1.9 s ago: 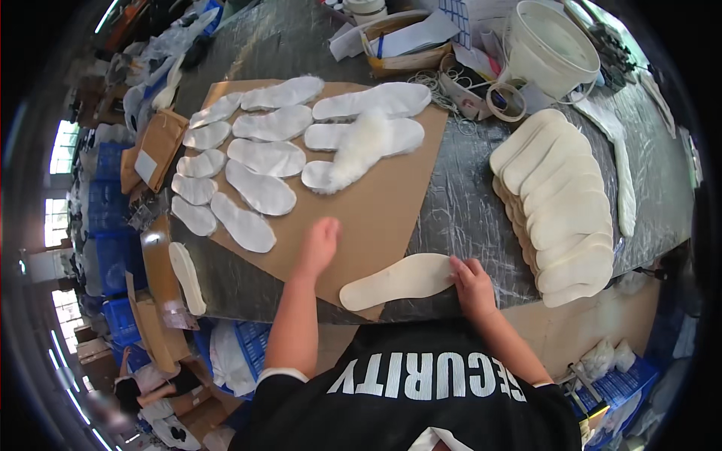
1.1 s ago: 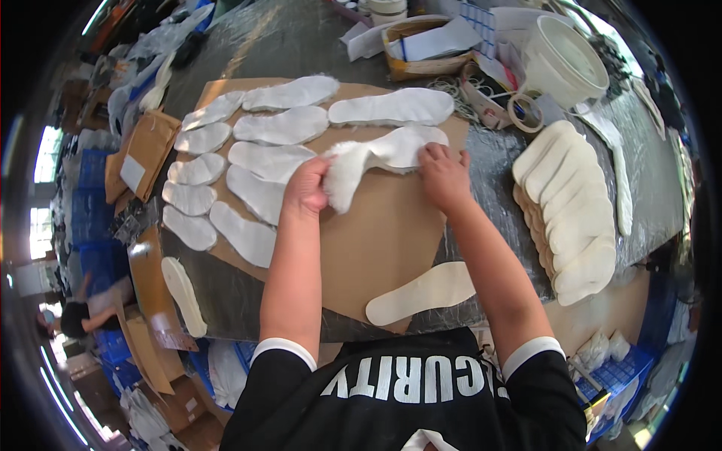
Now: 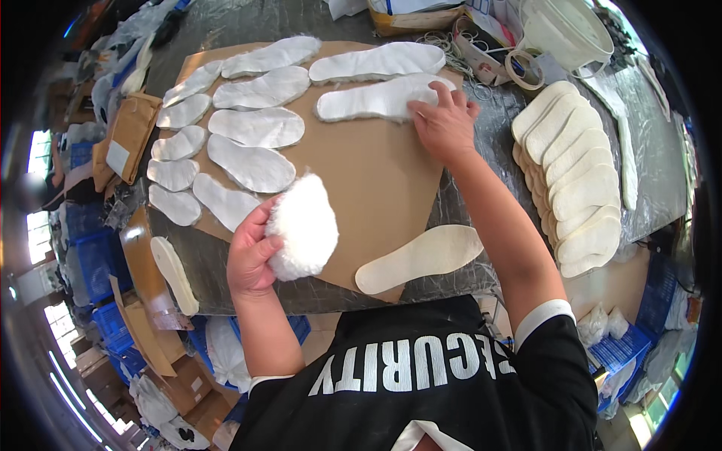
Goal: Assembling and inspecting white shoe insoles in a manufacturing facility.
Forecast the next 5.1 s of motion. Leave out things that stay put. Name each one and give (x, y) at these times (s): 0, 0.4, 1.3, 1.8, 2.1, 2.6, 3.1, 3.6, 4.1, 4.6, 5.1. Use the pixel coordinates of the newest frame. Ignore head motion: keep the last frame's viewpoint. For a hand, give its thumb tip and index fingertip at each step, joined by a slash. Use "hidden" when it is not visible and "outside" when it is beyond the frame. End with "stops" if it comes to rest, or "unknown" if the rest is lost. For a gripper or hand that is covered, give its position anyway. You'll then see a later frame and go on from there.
white furry insole liner: (302, 228) (320, 229) (380, 202) (365, 208) (353, 217) (354, 226) (353, 225) (357, 219) stops
cream foam insole: (419, 258) (419, 258) (419, 258) (419, 258) (419, 258) (419, 258) (419, 258) (422, 255) (424, 282) (373, 272) (365, 230)
left hand: (277, 240)/(281, 197) (300, 251)/(300, 202) (320, 223)/(294, 206) (300, 229)/(289, 212) (289, 241)/(286, 227) (299, 255)/(300, 244) (302, 269)/(296, 255) (426, 283)/(416, 253) (398, 295)/(403, 283) (380, 309)/(364, 256) (359, 266)/(360, 222)
right hand: (419, 117)/(416, 102) (407, 123)/(415, 108) (429, 187)/(428, 182) (429, 189)/(430, 183) (418, 192)/(407, 181) (377, 186)/(375, 180) (372, 182)/(378, 182) (414, 158)/(411, 146) (487, 280)/(458, 254) (405, 234)/(392, 233) (424, 207)/(410, 199)

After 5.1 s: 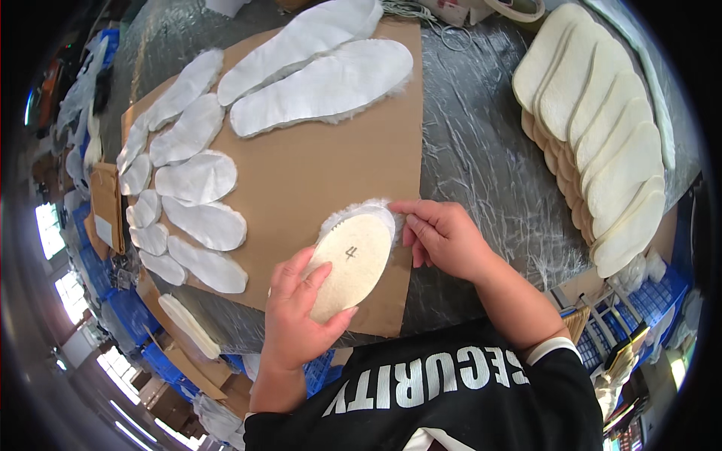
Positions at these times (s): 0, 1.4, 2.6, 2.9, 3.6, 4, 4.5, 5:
white furry insole liner: (359, 211) (359, 211) (367, 275) (371, 278) (385, 207) (385, 207) (385, 207) (342, 233)
cream foam insole: (336, 277) (336, 266) (337, 260) (338, 262) (348, 266) stops
left hand: (343, 312)/(328, 268) (342, 298)/(328, 254) (338, 288)/(329, 251) (342, 291)/(332, 250) (361, 292)/(341, 254) (360, 288)/(341, 255) (371, 294)/(344, 256) (378, 298)/(355, 261)
right hand: (411, 222)/(391, 213) (403, 222)/(384, 214) (385, 258)/(390, 264) (385, 259)/(389, 264) (391, 314)/(377, 300) (389, 312)/(370, 288) (387, 319)/(374, 302) (388, 214)/(377, 198)

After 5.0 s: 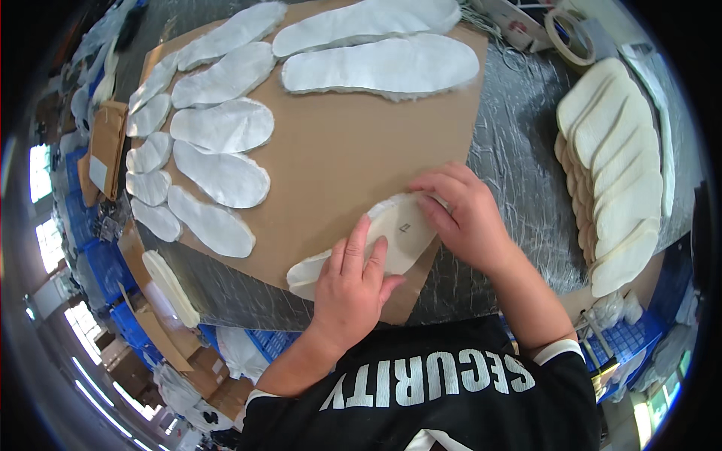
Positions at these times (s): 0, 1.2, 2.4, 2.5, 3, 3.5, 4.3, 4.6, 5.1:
white furry insole liner: (376, 210) (380, 234) (381, 241) (384, 242) (391, 246) (372, 238) (368, 246) (351, 230) (352, 233)
cream foam insole: (376, 248) (387, 257) (385, 265) (387, 266) (391, 270) (377, 264) (380, 279) (379, 256) (370, 258)
left hand: (393, 283)/(380, 241) (382, 255)/(378, 245) (375, 271)/(366, 260) (378, 267)/(371, 258) (381, 267)/(374, 261) (339, 268)/(327, 242) (326, 251)/(324, 251) (326, 259)/(325, 254) (323, 259)/(325, 251)
right hand: (428, 199)/(422, 181) (397, 222)/(400, 227) (426, 247)/(403, 228) (426, 252)/(403, 235) (428, 256)/(412, 243) (434, 238)/(429, 226) (376, 281)/(367, 272) (367, 251)/(356, 234) (369, 256)/(357, 242)

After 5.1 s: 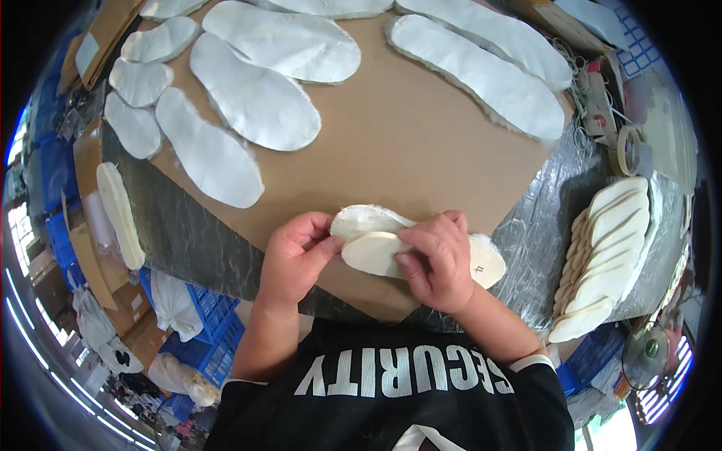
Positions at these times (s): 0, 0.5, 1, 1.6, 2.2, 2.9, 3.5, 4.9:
white furry insole liner: (381, 221) (399, 231) (395, 229) (346, 183) (424, 293) (447, 328) (441, 334) (400, 260)
cream foam insole: (400, 256) (409, 260) (401, 259) (396, 243) (427, 276) (434, 291) stops
left hand: (340, 239)/(344, 230) (320, 245)/(323, 232) (314, 241)/(317, 228) (316, 204)/(324, 191) (390, 290)/(391, 287) (412, 318)/(425, 318) (414, 331)/(426, 333) (372, 343)/(375, 315)
right hand: (398, 253)/(402, 237) (425, 265)/(456, 237) (425, 258)/(441, 228) (412, 295)/(417, 211) (473, 322)/(389, 251) (461, 303)/(390, 272) (451, 295)/(417, 278) (409, 274)/(408, 264)

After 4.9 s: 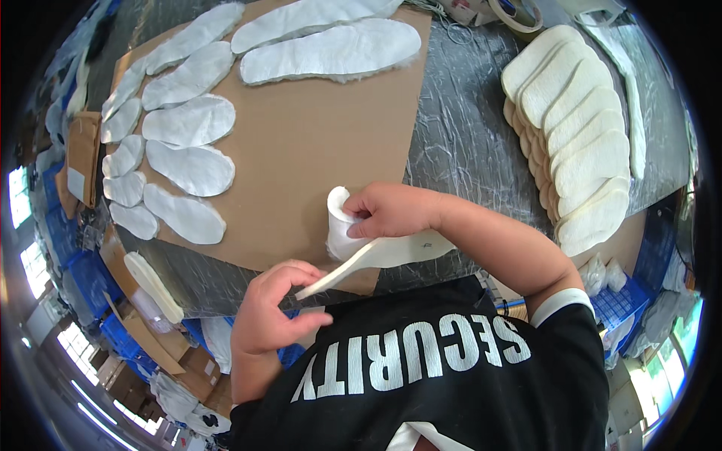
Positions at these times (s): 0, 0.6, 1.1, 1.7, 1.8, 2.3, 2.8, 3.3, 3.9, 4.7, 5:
white furry insole liner: (344, 235) (349, 242) (356, 249) (391, 262) (394, 254) (391, 251) (398, 253) (410, 255) (427, 275) (432, 273) (433, 275)
cream foam insole: (378, 254) (365, 271) (379, 285) (405, 294) (408, 297) (428, 307) (416, 297) (417, 299) (425, 297) (430, 295) (434, 299)
left hand: (324, 309)/(312, 284) (302, 283)/(287, 283) (310, 280)/(305, 263) (390, 302)/(392, 293) (394, 302)/(393, 295) (404, 334)/(404, 330) (407, 303)/(404, 295) (411, 302)/(404, 297) (419, 297)/(415, 291) (420, 302)/(425, 293) (428, 304)/(428, 296)
right hand: (354, 242)/(358, 235) (393, 262)/(350, 248) (402, 266)/(368, 267) (393, 274)/(403, 281) (395, 282)/(406, 287) (402, 248)/(400, 251) (424, 242)/(404, 268) (436, 295)/(429, 285) (433, 268)/(432, 279) (440, 279)/(440, 283) (444, 267)/(437, 280)

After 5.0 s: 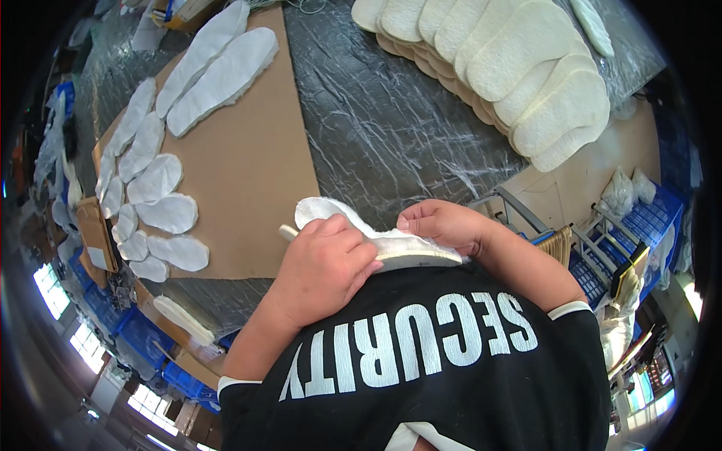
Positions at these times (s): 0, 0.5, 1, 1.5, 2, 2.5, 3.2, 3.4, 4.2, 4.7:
white furry insole liner: (378, 237) (374, 234) (363, 243) (363, 259) (402, 257) (410, 257) (416, 261) (416, 255) (421, 246) (406, 247)
cream foam insole: (387, 262) (381, 259) (365, 264) (366, 284) (392, 288) (396, 287) (405, 289) (397, 289) (395, 291) (400, 267)
left hand: (374, 268)/(367, 260) (367, 261)/(365, 255) (350, 270)/(347, 264) (357, 290)/(344, 269) (394, 272)/(386, 276) (399, 270)/(397, 272) (411, 265)/(409, 270) (405, 252)/(404, 264) (413, 241)/(410, 256) (392, 227)/(398, 228)
right hand: (396, 226)/(394, 241) (392, 238)/(391, 251) (408, 290)/(392, 254) (418, 286)/(400, 233) (423, 282)/(424, 279) (423, 280)/(436, 268) (420, 291)/(435, 268) (423, 288)/(441, 269) (416, 282)/(431, 234) (429, 261)/(433, 239)

